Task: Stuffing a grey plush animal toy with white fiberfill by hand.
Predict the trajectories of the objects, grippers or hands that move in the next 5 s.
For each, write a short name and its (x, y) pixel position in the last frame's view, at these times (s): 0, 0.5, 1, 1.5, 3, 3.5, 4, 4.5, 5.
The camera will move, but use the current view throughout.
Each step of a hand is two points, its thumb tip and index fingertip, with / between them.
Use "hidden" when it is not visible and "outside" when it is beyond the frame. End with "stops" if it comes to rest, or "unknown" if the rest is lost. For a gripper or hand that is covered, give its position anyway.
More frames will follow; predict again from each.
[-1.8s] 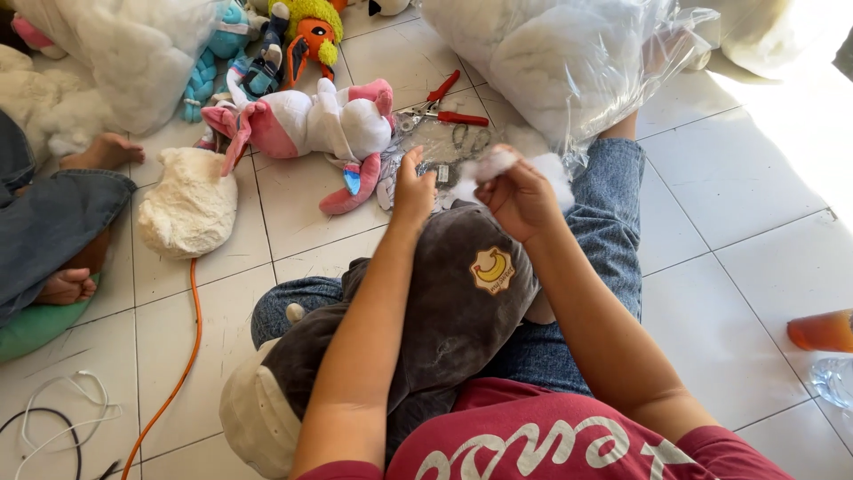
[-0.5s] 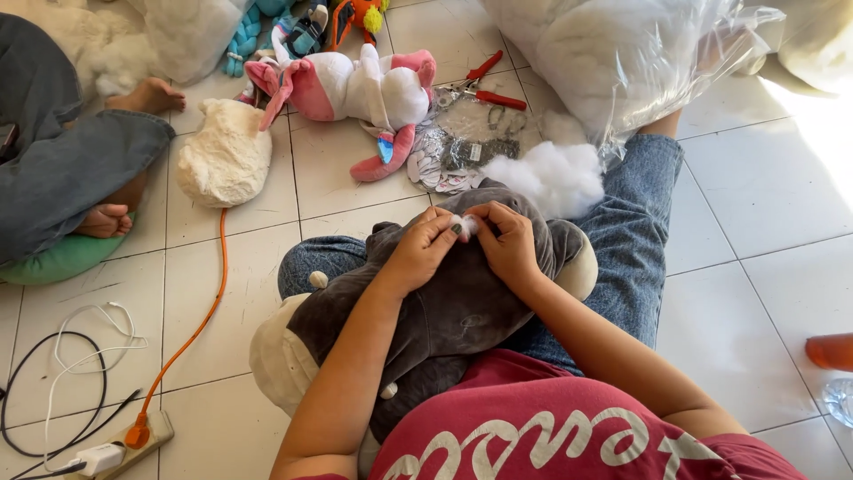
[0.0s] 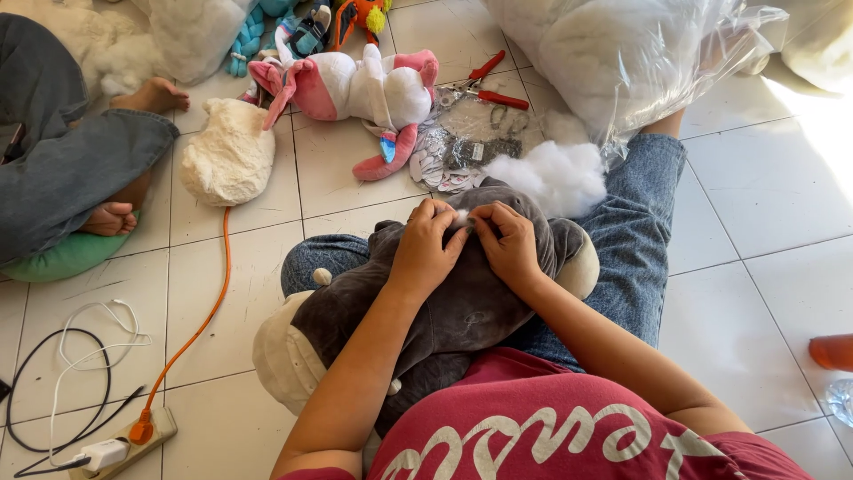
small white fiberfill tuft: (461, 217) (473, 204) (471, 209) (468, 213) (466, 212) (469, 222) (489, 218) (485, 272) (511, 272)
left hand: (463, 230)/(457, 220) (470, 233)/(474, 213) (470, 231)/(467, 233) (466, 219)/(472, 219) (463, 223)/(458, 225) (470, 229)/(467, 232) (479, 247)/(457, 207) (485, 321)/(460, 229) (461, 296)/(449, 216)
right hand: (475, 213)/(471, 218) (476, 209)/(477, 214) (468, 221)/(453, 205) (472, 228)/(464, 203) (478, 215)/(472, 221) (477, 223)/(477, 218) (497, 214)/(495, 214) (497, 268)/(498, 270) (529, 274)/(526, 271)

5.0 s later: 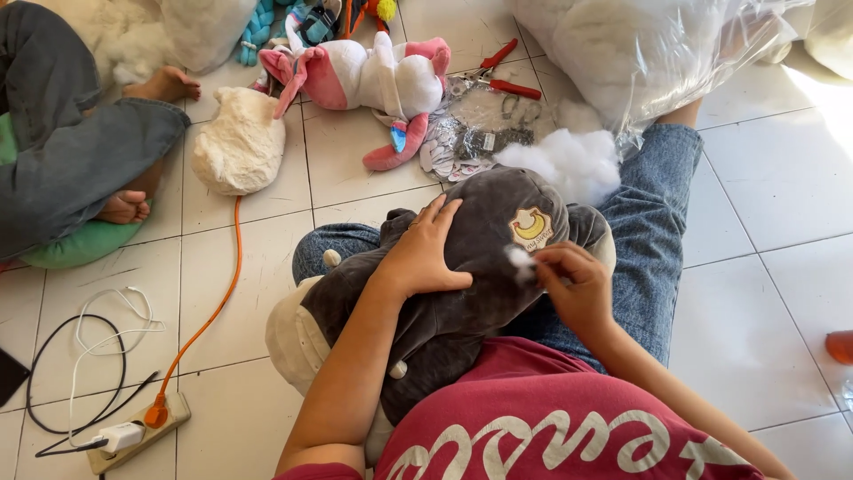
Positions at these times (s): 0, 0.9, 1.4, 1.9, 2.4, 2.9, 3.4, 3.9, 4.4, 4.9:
small white fiberfill tuft: hidden hidden hidden hidden hidden hidden (515, 177) (505, 181) (494, 185) (502, 173)
left hand: (470, 283)/(458, 204) (475, 289)/(465, 207) (480, 272)/(461, 199) (477, 287)/(466, 207) (489, 292)/(471, 208) (497, 289)/(479, 223) (520, 246)/(496, 235) (478, 199)/(490, 159) (484, 183)/(486, 194) (476, 170)/(481, 182)
right hand: (539, 262)/(536, 259) (476, 326)/(481, 319) (464, 334)/(484, 276) (464, 340)/(482, 320) (475, 347)/(495, 329) (510, 150)/(513, 145) (534, 183)/(541, 181) (477, 182)/(473, 177) (499, 179)/(494, 170) (529, 170)/(530, 163)

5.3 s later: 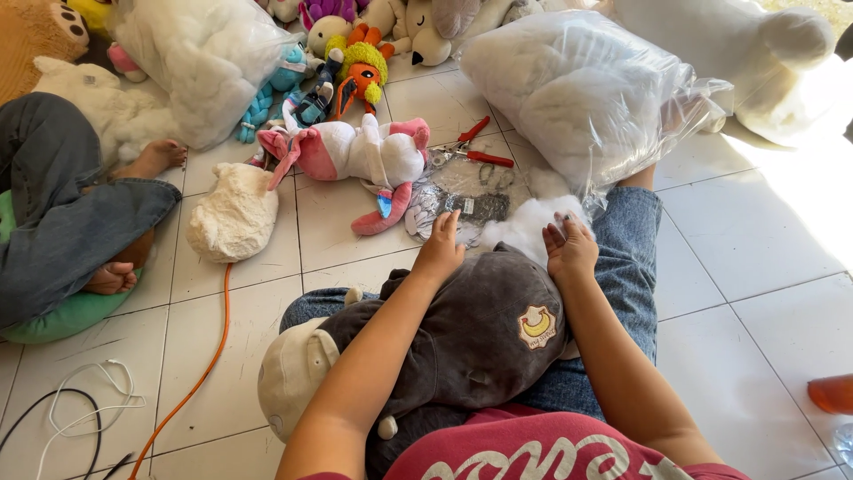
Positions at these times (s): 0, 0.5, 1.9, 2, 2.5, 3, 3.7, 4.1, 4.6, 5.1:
small white fiberfill tuft: (549, 229) (457, 269) (455, 288) (466, 284) (456, 281) (467, 284) (465, 292) (473, 301) (476, 299) (472, 307)
left hand: (461, 248)/(458, 211) (440, 265)/(462, 277) (447, 286)/(453, 289) (454, 291)/(457, 299) (453, 284)/(455, 279) (459, 290)/(464, 296) (469, 297)/(471, 299) (475, 308)/(471, 311) (468, 314)/(478, 297) (465, 311)/(467, 310)
right hand: (563, 217)/(570, 216) (445, 278)/(439, 262) (464, 290)/(461, 289) (467, 287)/(466, 285) (456, 295)/(465, 304) (471, 279)/(471, 290) (469, 290)/(468, 284) (475, 292)/(476, 295) (474, 302)/(479, 308) (473, 307)/(477, 308)

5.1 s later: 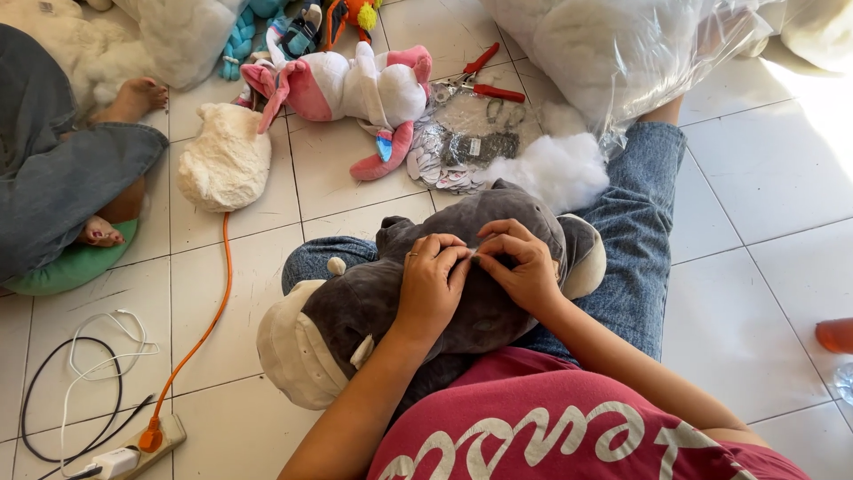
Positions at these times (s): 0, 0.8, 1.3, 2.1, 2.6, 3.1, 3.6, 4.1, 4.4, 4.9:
small white fiberfill tuft: (475, 253) (472, 312) hidden hidden hidden hidden hidden hidden hidden hidden
left hand: (468, 258)/(470, 257) (473, 315)/(467, 281) (464, 309)/(460, 289) (457, 285)/(457, 278) (451, 263)/(456, 260) (465, 268)/(455, 253) (468, 269)/(453, 266) (468, 268)/(452, 261) (470, 273)/(456, 266) (461, 263)/(445, 252)
right hand: (476, 254)/(481, 254) (482, 315)/(479, 310) (473, 310)/(477, 311) (478, 350)/(475, 346) (464, 357)/(480, 342) (497, 354)/(482, 303) (463, 343)/(479, 331) (459, 354)/(477, 334) (460, 366)/(480, 353) (470, 352)/(480, 328)

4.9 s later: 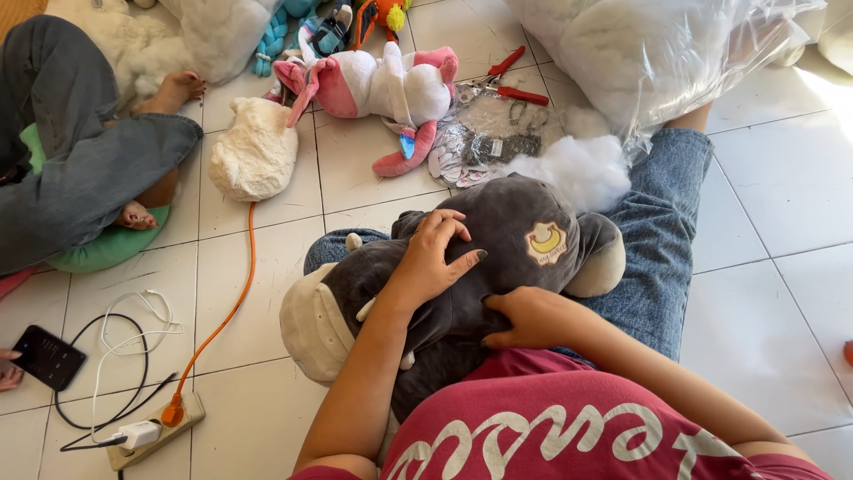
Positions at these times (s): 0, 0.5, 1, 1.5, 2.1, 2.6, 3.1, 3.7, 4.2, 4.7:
small white fiberfill tuft: hidden hidden hidden hidden hidden (597, 143) (524, 169) (446, 223) (464, 226) (468, 214)
left hand: (480, 255)/(464, 245) (481, 257)/(468, 243) (485, 261)/(472, 247) (480, 254)/(468, 241) (478, 254)/(467, 241) (478, 252)/(466, 238) (461, 227)/(450, 201) (463, 225)/(449, 200) (459, 231)/(456, 220) (439, 215)/(440, 210)
right hand: (485, 343)/(496, 321) (490, 345)/(504, 321) (475, 353)/(502, 337) (544, 298)/(515, 274) (599, 161)/(625, 124) (593, 154)/(603, 152) (543, 189)/(530, 146) (470, 218)/(463, 215) (474, 224)/(473, 220) (499, 208)/(498, 208)

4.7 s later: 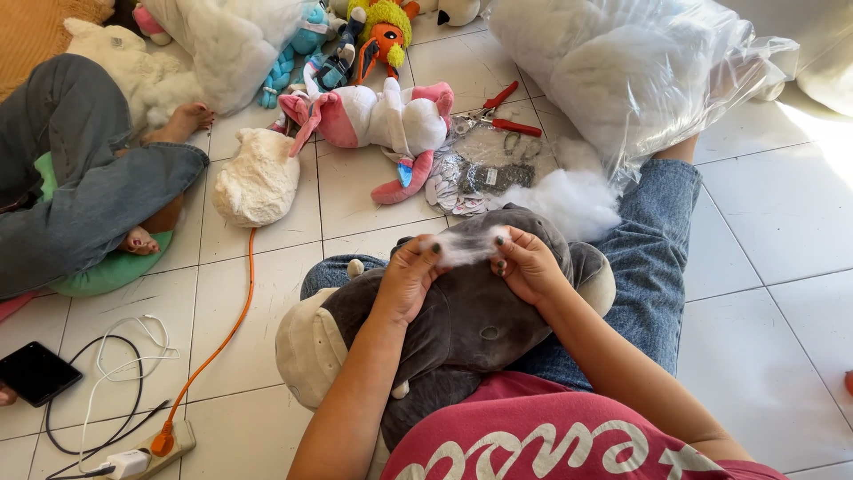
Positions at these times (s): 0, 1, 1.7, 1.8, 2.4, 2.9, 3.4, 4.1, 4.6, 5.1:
small white fiberfill tuft: (467, 247) (495, 245) (470, 261) (468, 267) (469, 267) (471, 263) (468, 263) (473, 258) stops
left hand: (438, 247)/(439, 242) (454, 265)/(461, 257) (458, 265)/(466, 259) (481, 273)/(466, 260) (468, 268)/(467, 268) (465, 269)/(467, 269) (464, 267)/(460, 278) (462, 261)/(466, 256) (471, 258)/(484, 264) (467, 263)/(468, 268)
right hand: (497, 240)/(495, 240) (498, 244)/(504, 242) (474, 272)/(469, 263) (473, 270)/(468, 251) (480, 263)/(478, 256) (480, 259)/(472, 246) (478, 266)/(475, 258) (483, 258)/(479, 265) (475, 260)/(476, 267) (483, 257)/(481, 268)

